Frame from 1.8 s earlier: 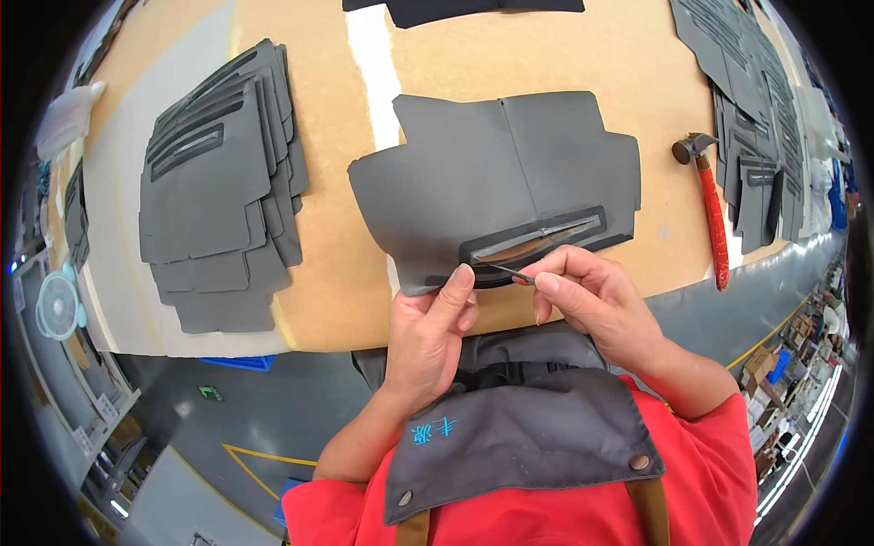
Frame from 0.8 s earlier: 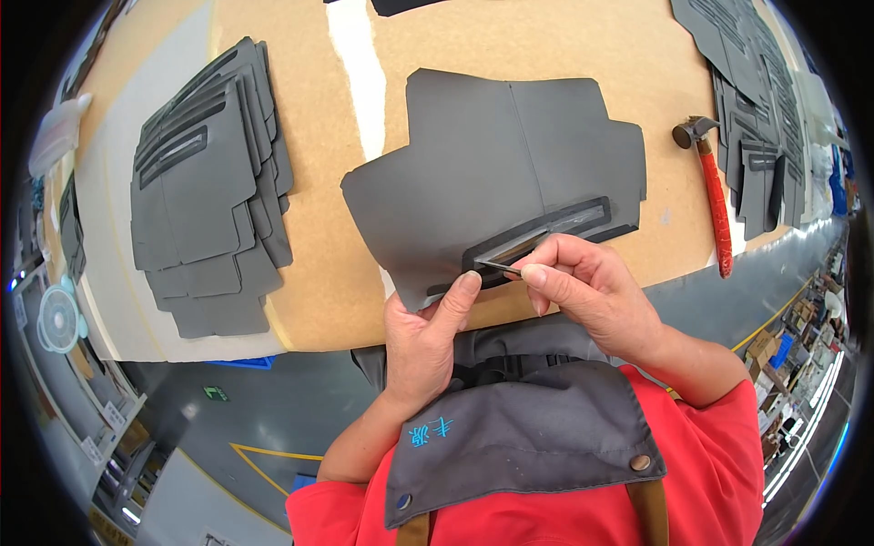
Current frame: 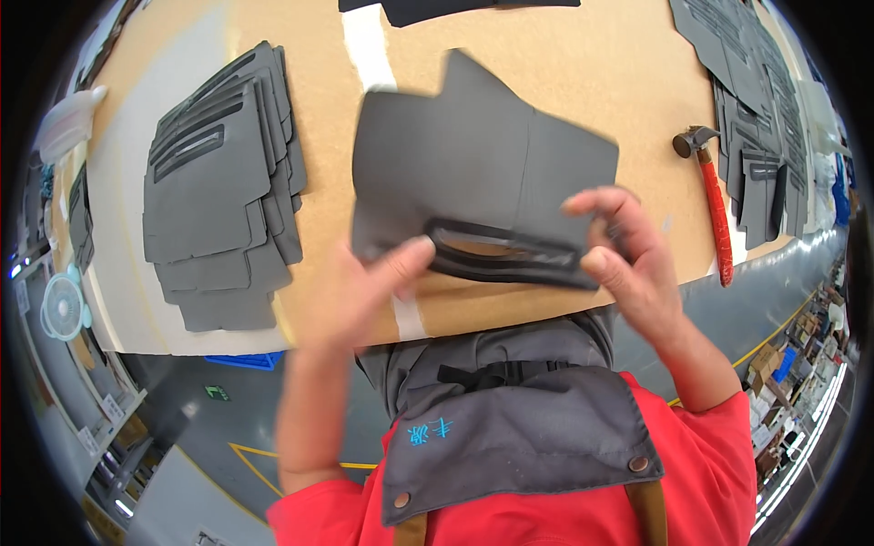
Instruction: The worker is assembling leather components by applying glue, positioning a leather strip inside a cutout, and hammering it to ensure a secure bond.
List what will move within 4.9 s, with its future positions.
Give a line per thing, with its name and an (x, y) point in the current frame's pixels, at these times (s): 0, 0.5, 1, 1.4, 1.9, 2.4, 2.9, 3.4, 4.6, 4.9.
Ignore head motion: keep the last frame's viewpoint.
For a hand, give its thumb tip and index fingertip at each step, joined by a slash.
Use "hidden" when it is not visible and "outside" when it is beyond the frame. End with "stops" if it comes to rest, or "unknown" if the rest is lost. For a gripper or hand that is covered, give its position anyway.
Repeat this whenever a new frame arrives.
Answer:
gray leather panel with a slot: (505, 184) (514, 202) (511, 251) (511, 258) (508, 255) (505, 258) (507, 259) (508, 258) (546, 242) (545, 242)
metal thread snips: (610, 235) (529, 166) (528, 156) (525, 170) (516, 214) (509, 217) (512, 217) (530, 203) (524, 243) (522, 244)
left hand: (426, 234)/(414, 218) (398, 142)/(375, 115) (454, 224)/(423, 173) (469, 241)/(463, 210) (469, 228)/(454, 208) (474, 232)/(462, 217) (478, 234)/(466, 219) (474, 235)/(462, 221) (484, 252)/(482, 234) (482, 254)/(480, 235)
right hand: (572, 234)/(562, 230) (528, 171)/(510, 152) (501, 192)/(518, 184) (514, 182)/(518, 168) (533, 218)/(521, 204) (525, 220)/(513, 211) (523, 217)/(513, 213) (541, 207)/(527, 207) (535, 245)/(526, 250) (533, 246)/(525, 253)

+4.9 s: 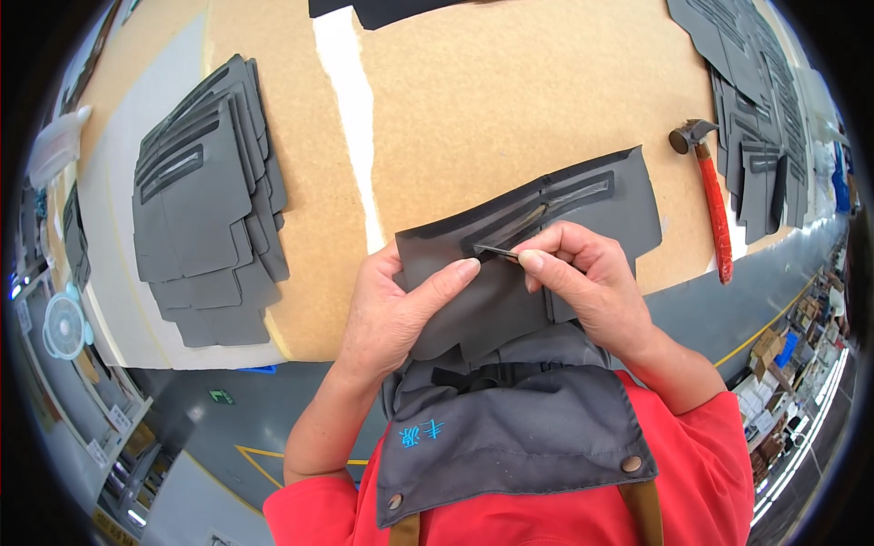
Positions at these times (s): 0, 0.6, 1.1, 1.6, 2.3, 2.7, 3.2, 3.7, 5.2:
gray leather panel with a slot: (537, 251) (497, 243) (489, 262) (492, 263) (490, 266) (489, 267) (490, 260) (493, 249) (486, 248)
metal thread snips: (512, 254) (595, 70) stops
left hand: (471, 266)/(469, 244) (416, 215)/(396, 190) (426, 240)/(402, 225) (404, 217)/(395, 217) (398, 219)/(391, 218) (398, 220)/(389, 220) (399, 212)/(385, 206) (402, 199)/(386, 197) (537, 200)/(533, 193)
right hand: (524, 255)/(517, 261) (489, 154)/(485, 114) (450, 219)/(436, 212) (459, 211)/(434, 171) (464, 241)/(450, 217) (464, 242)/(449, 218) (553, 190)/(549, 155) (594, 189)/(599, 173) (557, 192)/(568, 182)

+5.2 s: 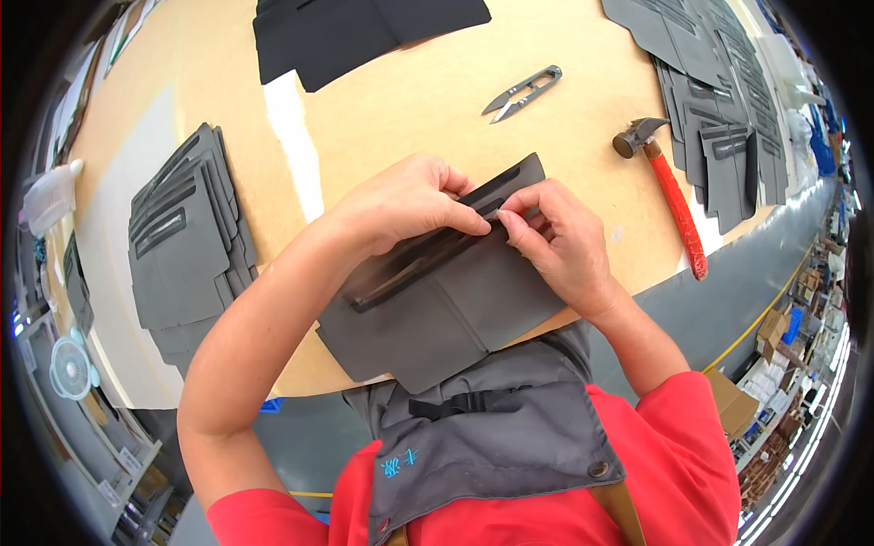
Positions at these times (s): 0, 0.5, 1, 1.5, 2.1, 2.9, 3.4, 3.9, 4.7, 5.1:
gray leather panel with a slot: (444, 280) (456, 272) (460, 270) (447, 276) (452, 290) stops
left hand: (481, 230)/(479, 222) (448, 320)/(445, 298) (456, 340)/(448, 320) (394, 326)/(380, 306) (380, 297)/(375, 260) (370, 258)/(364, 258) (371, 252)/(361, 250) (374, 245)/(365, 244) (380, 281)/(392, 253) (382, 286)/(395, 256)
right hand: (502, 218)/(512, 207) (514, 194)/(521, 196) (518, 185)/(530, 183) (461, 186)/(465, 153) (441, 216)/(446, 207) (419, 256)/(402, 248) (434, 266)/(393, 252) (433, 272)/(396, 245) (457, 267)/(425, 253) (456, 265)/(437, 251)

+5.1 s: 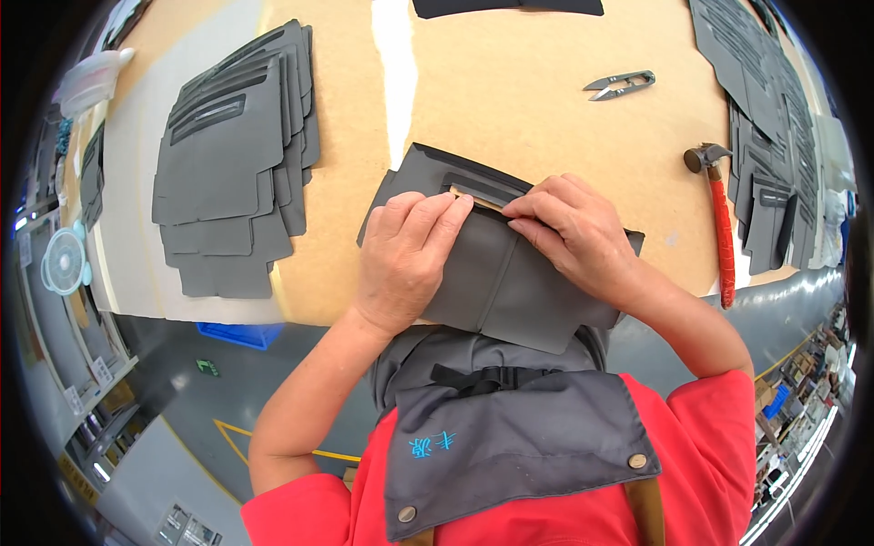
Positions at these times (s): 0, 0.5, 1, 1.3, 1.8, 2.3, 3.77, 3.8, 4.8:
gray leather panel with a slot: (508, 254) (503, 256) (502, 259) (505, 263) (505, 269) (505, 270) (491, 266) stops
left hand: (439, 227)/(464, 198) (443, 247)/(475, 214) (456, 257)/(485, 216) (468, 268)/(494, 226) (478, 278)/(505, 234) (481, 280)/(510, 240) (494, 292)/(529, 248) (495, 291)/(530, 247) (524, 301)/(558, 264)
right hand: (521, 225)/(509, 205) (524, 238)/(503, 216) (537, 241)/(522, 227) (541, 240)/(530, 223) (554, 262)/(528, 236) (555, 267)/(534, 239) (576, 268)/(552, 252) (577, 267)/(554, 250) (591, 274)/(582, 265)

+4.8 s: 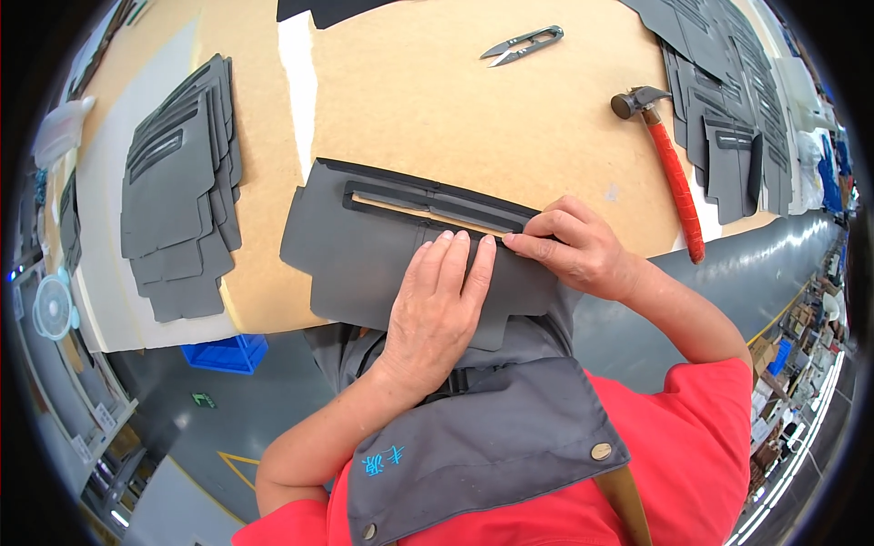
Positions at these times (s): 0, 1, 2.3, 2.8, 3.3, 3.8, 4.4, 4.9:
gray leather panel with a slot: (423, 254) (393, 232) (414, 168) stops
left hand: (459, 284)/(486, 241) (381, 275)/(414, 241) (334, 229)/(323, 227) (333, 228)/(322, 225) (338, 223)/(322, 231) (334, 233)/(318, 235) (336, 254)/(335, 222) (344, 266)/(353, 229)
right hand: (530, 246)/(513, 237) (495, 129)/(483, 104) (375, 228)/(380, 219) (382, 229)/(356, 221) (387, 245)/(358, 223) (389, 247)/(355, 225) (388, 243)/(357, 219) (409, 242)/(382, 229)

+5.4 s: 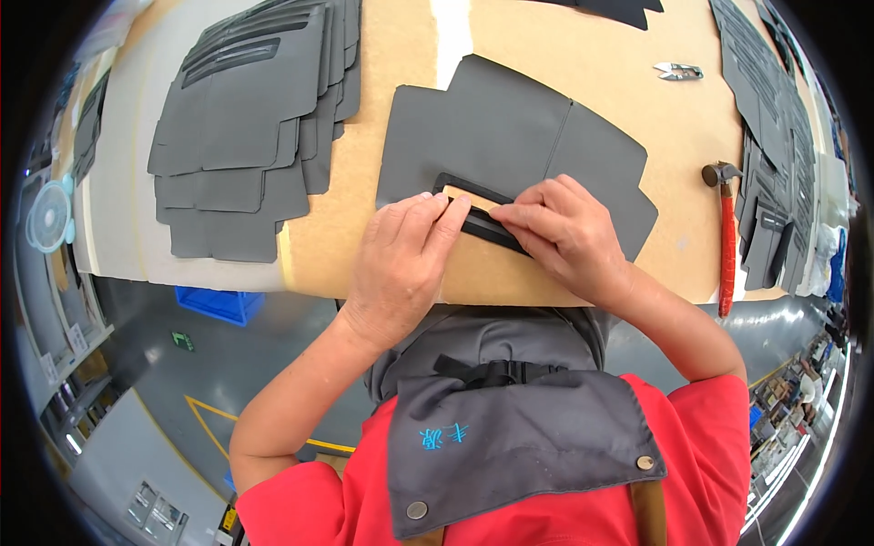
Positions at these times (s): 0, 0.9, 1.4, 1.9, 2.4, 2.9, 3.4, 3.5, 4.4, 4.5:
gray leather panel with a slot: (533, 167) (532, 175) (531, 180) (526, 188) stops
left hand: (431, 240)/(463, 200) (443, 259)/(485, 222) (460, 274)/(489, 232) (470, 285)/(501, 251) (473, 285)/(503, 251) (468, 292)/(506, 259) (467, 293)/(503, 255) (466, 292)/(501, 255) (467, 293)/(526, 259) (481, 297)/(529, 261)
right hand: (518, 229)/(506, 210) (538, 253)/(522, 233) (541, 255)/(530, 239) (548, 273)/(532, 253) (550, 280)/(532, 254) (549, 278)/(531, 255) (549, 276)/(533, 258) (551, 272)/(538, 255) (567, 282)/(553, 262) (566, 283)/(552, 268)

